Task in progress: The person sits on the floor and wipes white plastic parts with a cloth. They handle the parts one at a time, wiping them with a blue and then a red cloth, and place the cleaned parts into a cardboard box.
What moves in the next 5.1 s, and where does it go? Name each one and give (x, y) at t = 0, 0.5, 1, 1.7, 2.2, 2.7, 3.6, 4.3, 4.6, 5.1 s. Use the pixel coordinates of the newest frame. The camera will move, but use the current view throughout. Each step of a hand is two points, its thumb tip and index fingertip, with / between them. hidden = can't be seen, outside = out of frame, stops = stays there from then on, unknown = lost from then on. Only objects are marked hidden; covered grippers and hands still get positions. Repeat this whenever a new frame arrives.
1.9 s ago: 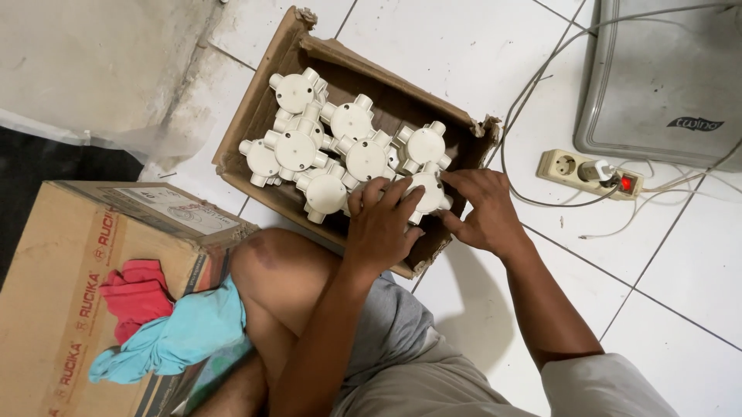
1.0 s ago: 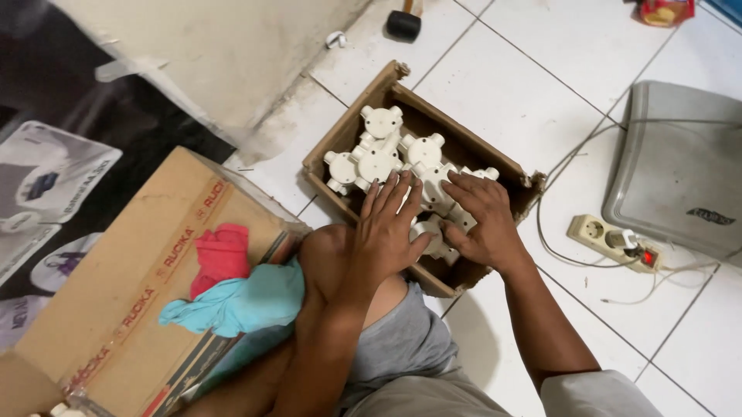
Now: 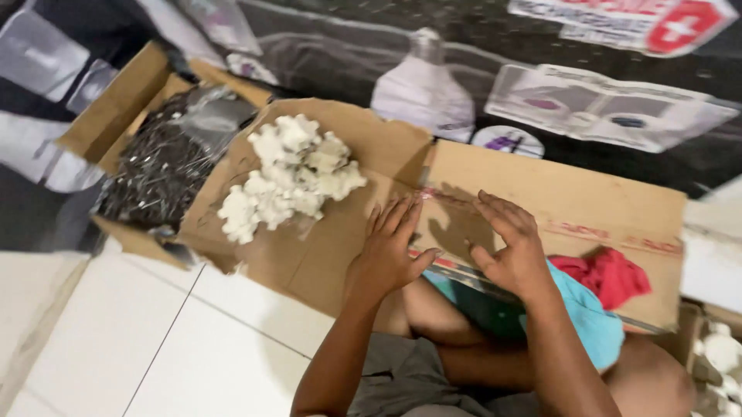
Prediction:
white plastic three-way junction box: hidden (230, 203) (230, 203) (240, 197) (269, 186) (467, 198) (543, 225) (524, 239) (523, 239) (541, 230)
blue and red cloth: (589, 299) (589, 299) hidden hidden hidden hidden (583, 280) (556, 296) (657, 288) (564, 303)
left hand: (438, 253)/(419, 201) (335, 202)/(304, 171) (265, 202)/(229, 189) (255, 211)/(214, 198) (283, 207)/(243, 185) (469, 232)/(449, 179) (539, 257)/(531, 208) (514, 267)/(516, 220) (517, 270)/(516, 222) (519, 251)/(539, 220)
right hand: (472, 244)/(473, 204) (339, 187)/(321, 153) (273, 198)/(253, 173) (268, 198)/(249, 186) (298, 186)/(278, 172) (492, 215)/(481, 191) (582, 235)/(587, 258) (564, 289)/(599, 269) (699, 300)/(712, 286) (563, 250)/(561, 235)

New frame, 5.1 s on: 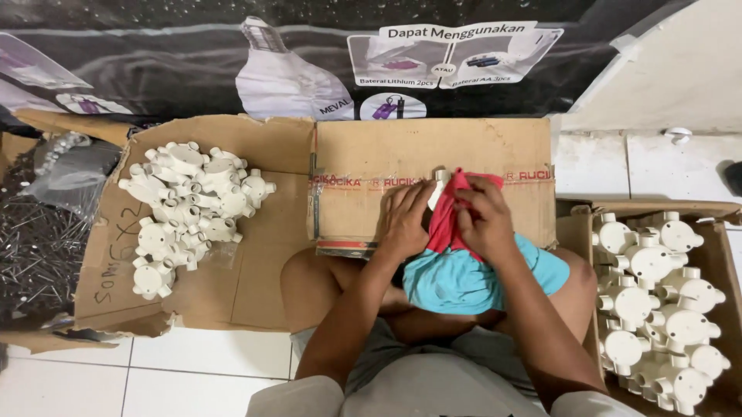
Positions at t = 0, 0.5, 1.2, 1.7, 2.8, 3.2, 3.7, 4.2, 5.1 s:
white plastic three-way junction box: (439, 192) (433, 197) (421, 212) (422, 215) (422, 213) (420, 216) (419, 218) (417, 220) (420, 209)
left hand: (429, 216)/(434, 183) (415, 220)/(429, 186) (424, 228)/(425, 183) (418, 231)/(418, 187) (422, 240)/(420, 188) (424, 241)/(419, 191) (425, 241)/(419, 197) (427, 238)/(414, 201) (427, 242)/(411, 193)
right hand: (463, 205)/(456, 192) (437, 227)/(427, 214) (435, 216)/(422, 204) (431, 227)/(423, 208) (430, 238)/(421, 225) (426, 221)/(423, 204) (428, 212)/(425, 194) (429, 232)/(428, 222) (445, 238)/(433, 229)

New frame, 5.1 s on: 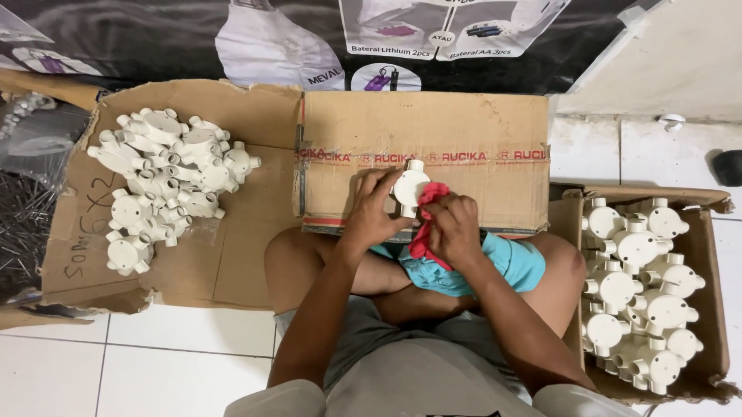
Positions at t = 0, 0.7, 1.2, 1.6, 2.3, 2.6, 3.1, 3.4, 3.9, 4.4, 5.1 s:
white plastic three-way junction box: (410, 188) (413, 190) (405, 191) (406, 195) (405, 173) (404, 173) (398, 187) (399, 186) (404, 173) stops
blue and red cloth: (458, 253) (457, 251) (445, 247) (450, 251) (438, 247) (442, 244) (439, 249) (441, 250) (439, 247) stops
left hand: (416, 222)/(401, 170) (412, 222)/(404, 167) (412, 223)/(401, 171) (421, 223)/(399, 173) (414, 201)/(396, 152) (408, 202)/(394, 154) (401, 214)/(395, 166) (402, 214)/(396, 165) (408, 200)/(397, 154) (412, 196)/(397, 163) (404, 204)/(396, 171)
right hand: (434, 218)/(423, 208) (425, 215)/(414, 203) (423, 187)/(416, 174) (425, 193)/(419, 181) (428, 172)/(423, 161) (418, 188)/(416, 174) (412, 191)/(408, 180) (412, 192)/(409, 181) (416, 186)/(414, 168) (423, 182)/(419, 168) (420, 181)/(410, 164)

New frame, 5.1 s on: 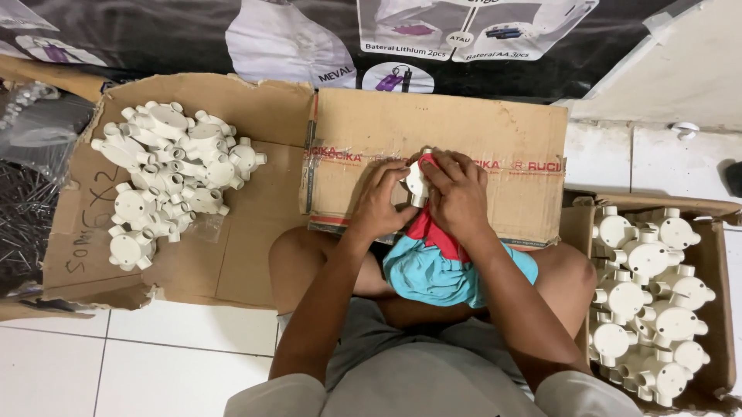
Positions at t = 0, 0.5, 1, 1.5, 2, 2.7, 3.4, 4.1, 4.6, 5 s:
blue and red cloth: (445, 255) (451, 244) (510, 185) (487, 219) (499, 214) (512, 174) (507, 181) (506, 195) (495, 194) (496, 200)
left hand: (415, 207)/(409, 173) (411, 206)/(408, 173) (420, 202)/(408, 168) (420, 205)/(411, 164) (420, 203)/(417, 169) (422, 203)/(415, 162) (421, 207)/(415, 162) (423, 211)/(416, 166) (419, 206)/(424, 168) (420, 208)/(428, 172)
right hand: (433, 184)/(423, 167) (446, 237)/(433, 211) (461, 193)/(455, 180) (470, 179)/(466, 158) (444, 253)/(438, 206) (442, 182)/(439, 170) (425, 185)/(427, 153) (436, 187)/(436, 171) (436, 167)/(440, 159) (432, 200)/(429, 192)

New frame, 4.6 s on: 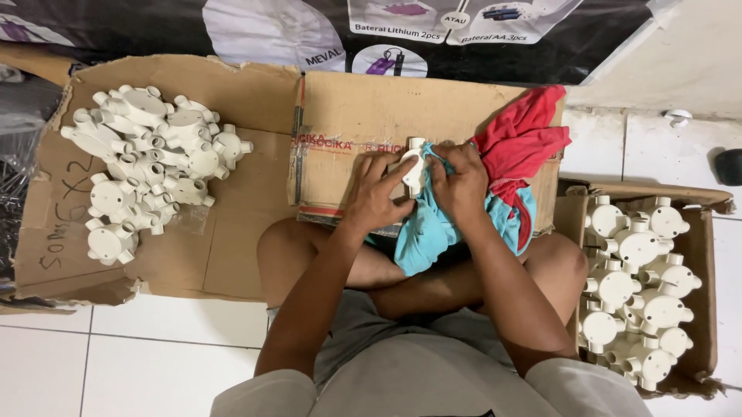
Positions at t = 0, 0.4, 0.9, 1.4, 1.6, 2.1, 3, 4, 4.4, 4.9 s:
left hand: (411, 198)/(417, 158) (412, 199)/(421, 162) (410, 196)/(419, 162) (416, 202)/(420, 172) (420, 199)/(420, 169) (420, 201)/(419, 172) (419, 201)/(418, 175) (421, 203)/(417, 176) (420, 201)/(417, 176) (412, 202)/(420, 182)
right hand: (430, 157)/(433, 149) (424, 192)/(422, 183) (430, 161)/(433, 154) (436, 157)/(442, 151) (440, 164)/(438, 159) (433, 180)/(430, 173) (433, 177)/(428, 166) (428, 188)/(426, 177) (434, 187)/(429, 173) (431, 165)/(428, 154)

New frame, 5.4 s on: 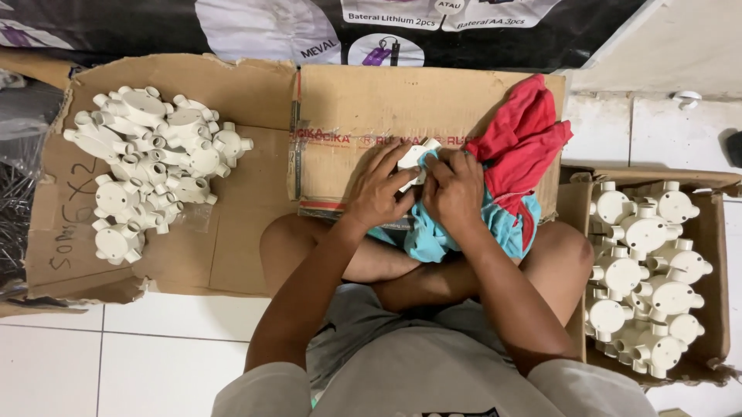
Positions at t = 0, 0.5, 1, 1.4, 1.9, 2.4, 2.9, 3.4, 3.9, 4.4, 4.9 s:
left hand: (417, 185)/(419, 172) (416, 197)/(422, 174) stops
right hand: (431, 170)/(426, 160) (439, 183)/(431, 167) (433, 167)/(423, 155) (434, 167)/(425, 157) (439, 187)/(433, 167) (433, 163)/(426, 150) (433, 162)/(430, 151) (438, 171)/(427, 162) (442, 173)/(437, 162) (431, 161)/(424, 154) (433, 160)/(421, 155)

